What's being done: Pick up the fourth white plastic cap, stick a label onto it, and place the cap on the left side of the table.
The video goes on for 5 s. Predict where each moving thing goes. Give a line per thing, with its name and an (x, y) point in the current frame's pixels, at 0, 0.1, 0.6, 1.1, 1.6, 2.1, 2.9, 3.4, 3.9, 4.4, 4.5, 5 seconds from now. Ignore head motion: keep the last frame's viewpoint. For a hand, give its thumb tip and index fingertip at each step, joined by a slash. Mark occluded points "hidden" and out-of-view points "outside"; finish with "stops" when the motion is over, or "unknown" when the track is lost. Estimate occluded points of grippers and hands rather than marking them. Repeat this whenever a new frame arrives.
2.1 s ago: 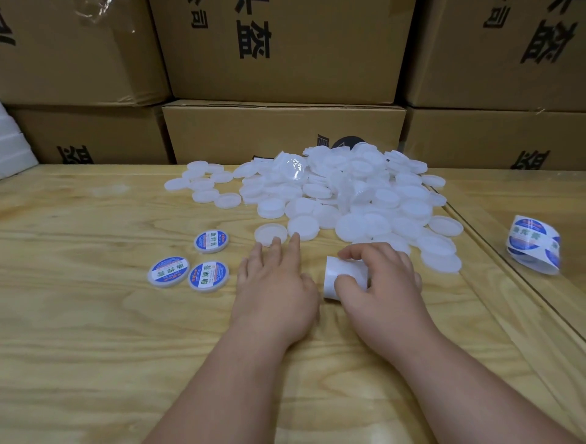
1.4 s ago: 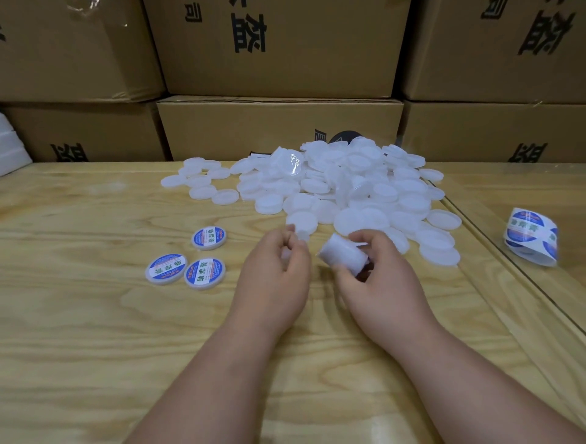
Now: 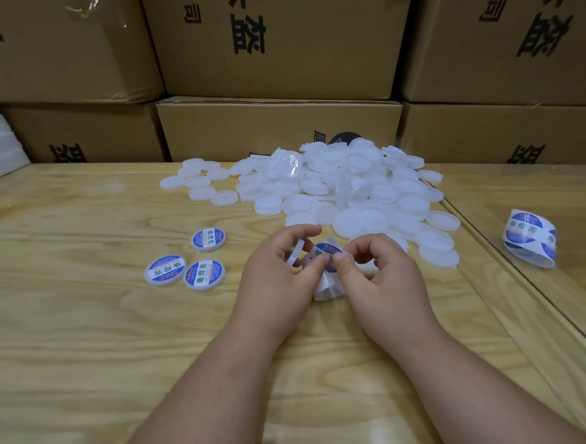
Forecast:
white plastic cap: (295, 254) (296, 254) (292, 254) (317, 268) (286, 250) (281, 254) (317, 248) (314, 249) (317, 254) (317, 255) (316, 254) (299, 245)
strip of label backing paper: (330, 275) (330, 275) (334, 260) (344, 247) (346, 279) (340, 286) stops
round blue label sticker: (325, 254) (325, 255) (329, 253) (329, 248) (330, 243) (358, 227) (318, 257) (327, 270) (319, 255) (324, 256) (323, 256) (317, 249)
left hand: (327, 253)/(324, 227) (327, 254)/(327, 235) (323, 248)/(318, 247) (339, 264)/(343, 262) (323, 241)/(317, 241) (267, 229)/(289, 218) (303, 235)/(323, 224) (294, 233)/(317, 223) (308, 233)/(332, 231) (319, 225)/(337, 228) (317, 228)/(334, 228) (306, 224)/(310, 218)
right hand: (337, 256)/(344, 262) (338, 257)/(342, 265) (344, 249)/(345, 268) (354, 249)/(353, 261) (364, 237)/(364, 236) (360, 233)/(359, 245) (333, 255)/(328, 264) (341, 269)/(336, 283) (339, 254)/(328, 264) (334, 254)/(327, 265) (339, 256)/(327, 263) (343, 255)/(339, 227)

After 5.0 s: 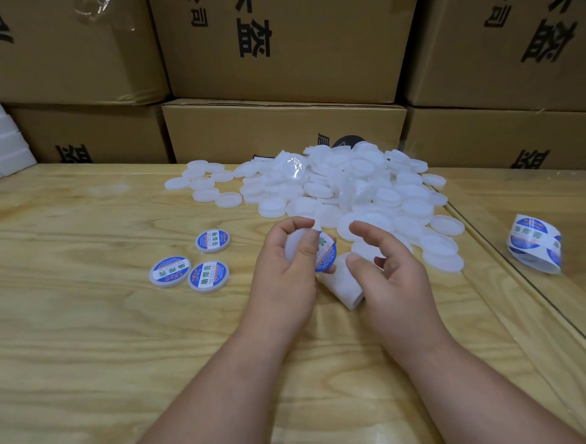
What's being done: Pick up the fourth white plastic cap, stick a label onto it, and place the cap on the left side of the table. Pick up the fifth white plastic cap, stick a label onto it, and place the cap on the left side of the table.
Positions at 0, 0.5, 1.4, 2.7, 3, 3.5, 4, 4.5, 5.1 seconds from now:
white plastic cap: (304, 248) (314, 253) (316, 256) (236, 237) (198, 245) (190, 262) stops
white plastic cap: hidden hidden hidden hidden hidden hidden hidden (392, 251) (383, 241)
strip of label backing paper: (343, 284) (343, 284) (343, 284) (343, 284) (343, 284) (353, 291) stops
round blue label sticker: (322, 252) (330, 256) (318, 259) (254, 241) (212, 246) (197, 261) stops
left hand: (311, 227)/(315, 221) (318, 232)/(330, 227) (303, 227)/(330, 230) (235, 229)/(237, 216) (194, 226)/(191, 223) (342, 264)/(340, 235) (339, 274)/(345, 253) (339, 274)/(348, 254) (336, 268)/(344, 243)
right hand: (348, 259)/(344, 231) (342, 252)/(344, 244) (329, 273)/(330, 277) (374, 254)/(368, 246) (380, 254)/(378, 240) (377, 273)/(357, 244) (394, 275)/(378, 250) (402, 266)/(393, 237) (379, 251)/(385, 248)

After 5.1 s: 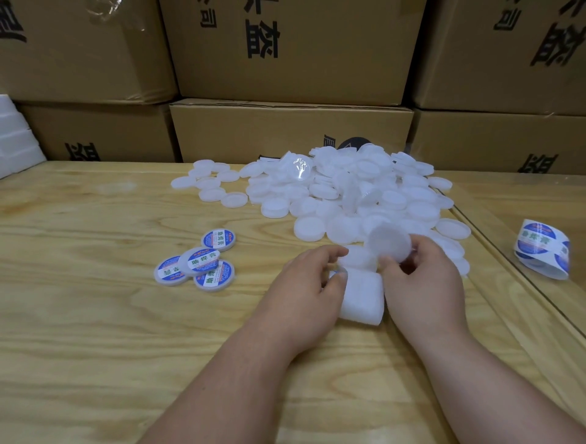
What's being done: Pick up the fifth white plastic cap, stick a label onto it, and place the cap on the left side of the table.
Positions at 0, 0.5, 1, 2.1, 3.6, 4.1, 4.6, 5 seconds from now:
white plastic cap: (389, 244) (294, 246) (311, 261) (292, 253) (315, 267) (285, 250) (301, 260) (289, 251)
strip of label backing paper: (361, 296) (346, 294) (361, 269) (351, 265) (346, 281) (348, 277) (341, 291) (341, 291)
round blue label sticker: hidden hidden (352, 245) (331, 233) hidden (314, 240) (336, 260) (351, 242)
left hand: (342, 270)/(349, 245) (300, 234)/(298, 244) (359, 258)/(336, 227) (326, 232)/(324, 230) (347, 261)/(348, 259) (303, 240)/(315, 229) (318, 251)/(338, 242) (292, 241)/(310, 215)
right hand: (385, 254)/(391, 250) (331, 273)/(352, 237) (351, 249)/(363, 252) (356, 264)/(357, 242) (353, 257)/(348, 266) (378, 257)/(381, 239) (349, 261)/(346, 252) (365, 255)/(363, 253)

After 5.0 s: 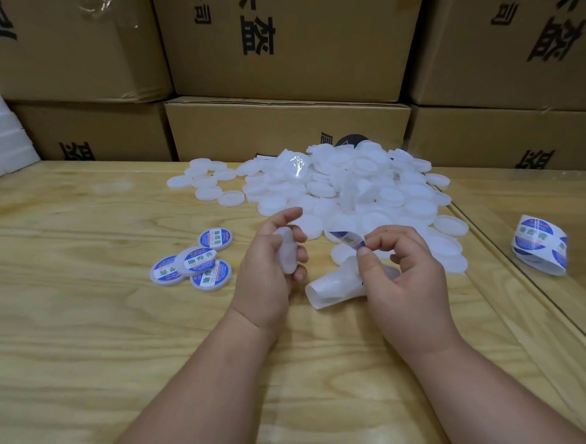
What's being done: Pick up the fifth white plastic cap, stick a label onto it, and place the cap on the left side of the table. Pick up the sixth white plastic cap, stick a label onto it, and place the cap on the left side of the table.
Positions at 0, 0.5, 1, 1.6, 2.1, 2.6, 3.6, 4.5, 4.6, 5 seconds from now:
white plastic cap: (286, 250) (287, 259) (306, 257) (316, 258) (317, 259) (308, 252) (193, 263) stops
white plastic cap: (345, 255) (345, 255) (345, 255) (345, 255) (345, 255) (345, 255) (345, 255) (326, 257) (324, 257) (316, 258)
strip of label backing paper: (339, 286) (339, 286) (339, 286) (339, 286) (339, 286) (339, 286) (343, 297) (334, 310) stops
round blue label sticker: (348, 240) (350, 238) (323, 252) (318, 260) (320, 261) (310, 252) (192, 263) stops
left hand: (289, 240)/(307, 213) (290, 243)/(291, 235) (298, 246)/(318, 231) (312, 249)/(329, 234) (313, 247)/(328, 235) (317, 262)/(319, 228) (211, 250)/(152, 240) (326, 261)/(315, 235) (327, 265)/(320, 243) (311, 260)/(314, 230)
right hand: (362, 253)/(360, 251) (364, 252)/(362, 251) (334, 261)/(338, 257) (334, 262)/(356, 234) (332, 261)/(351, 236) (343, 259)/(347, 241) (354, 259)/(377, 250) (328, 283)/(318, 264) (327, 285)/(327, 253) (325, 281)/(348, 268)

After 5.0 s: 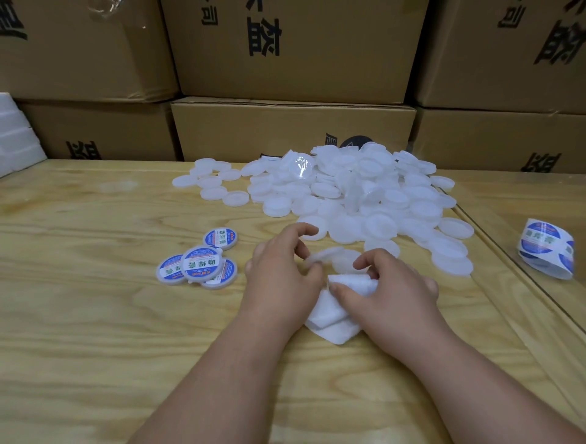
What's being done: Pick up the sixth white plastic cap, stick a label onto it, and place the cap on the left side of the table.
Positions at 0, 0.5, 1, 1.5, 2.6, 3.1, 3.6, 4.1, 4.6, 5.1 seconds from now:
white plastic cap: (322, 259) (292, 249) (306, 258) (237, 241) (311, 262) (310, 261) (298, 255) (304, 266) (308, 257) (318, 263)
strip of label backing paper: (339, 309) (332, 276) (340, 269) (308, 245) (355, 273) (353, 273) (339, 291) stops
round blue label sticker: hidden hidden hidden (325, 252) hidden hidden (335, 255) (358, 232) (323, 258) (324, 265)
left hand: (317, 261)/(320, 230) (299, 247)/(307, 244) (331, 253)/(343, 245) (243, 221)/(251, 209) (339, 255)/(350, 249) (333, 252)/(347, 241) (315, 248)/(335, 240) (291, 245)/(311, 232) (303, 229)/(323, 234) (314, 254)/(331, 241)
right hand: (330, 281)/(353, 269) (349, 271)/(357, 268) (360, 265)/(363, 257) (346, 263)/(359, 283) (365, 261)/(348, 253) (363, 258)/(356, 250) (363, 254)/(355, 229) (363, 249)/(367, 247) (331, 269)/(356, 243) (338, 268)/(355, 252)

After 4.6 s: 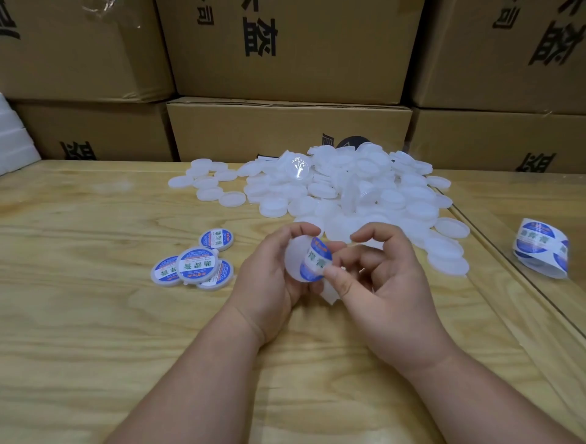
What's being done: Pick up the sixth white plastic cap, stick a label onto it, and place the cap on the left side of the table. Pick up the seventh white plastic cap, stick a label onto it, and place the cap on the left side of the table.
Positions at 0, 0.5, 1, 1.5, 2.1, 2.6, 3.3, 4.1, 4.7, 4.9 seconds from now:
white plastic cap: hidden hidden hidden hidden hidden hidden hidden (249, 234) (355, 241) (438, 244)
white plastic cap: (303, 258) (313, 264) (317, 265) (318, 264) (294, 247) (261, 229) (90, 297) (82, 297) stops
round blue label sticker: hidden hidden hidden hidden hidden hidden hidden (253, 238) (354, 249) hidden
round blue label sticker: (316, 260) (319, 266) (322, 268) (320, 266) (294, 246) (262, 228) (89, 297) (82, 295) stops
left hand: (299, 229)/(319, 234) (310, 255)/(327, 242) (325, 262)/(331, 243) (318, 259)/(333, 243) (309, 256)/(302, 226) (253, 204)/(259, 201) (184, 241)/(180, 233) (263, 248)/(261, 203) (347, 281)/(340, 214) (346, 291)/(338, 244)
right hand: (326, 270)/(352, 243) (334, 269)/(351, 253) (337, 272)/(348, 255) (334, 268)/(348, 250) (340, 265)/(344, 244) (368, 261)/(360, 247) (376, 261)/(365, 253) (363, 260)/(358, 251) (366, 251)/(376, 238) (438, 237)/(453, 227)

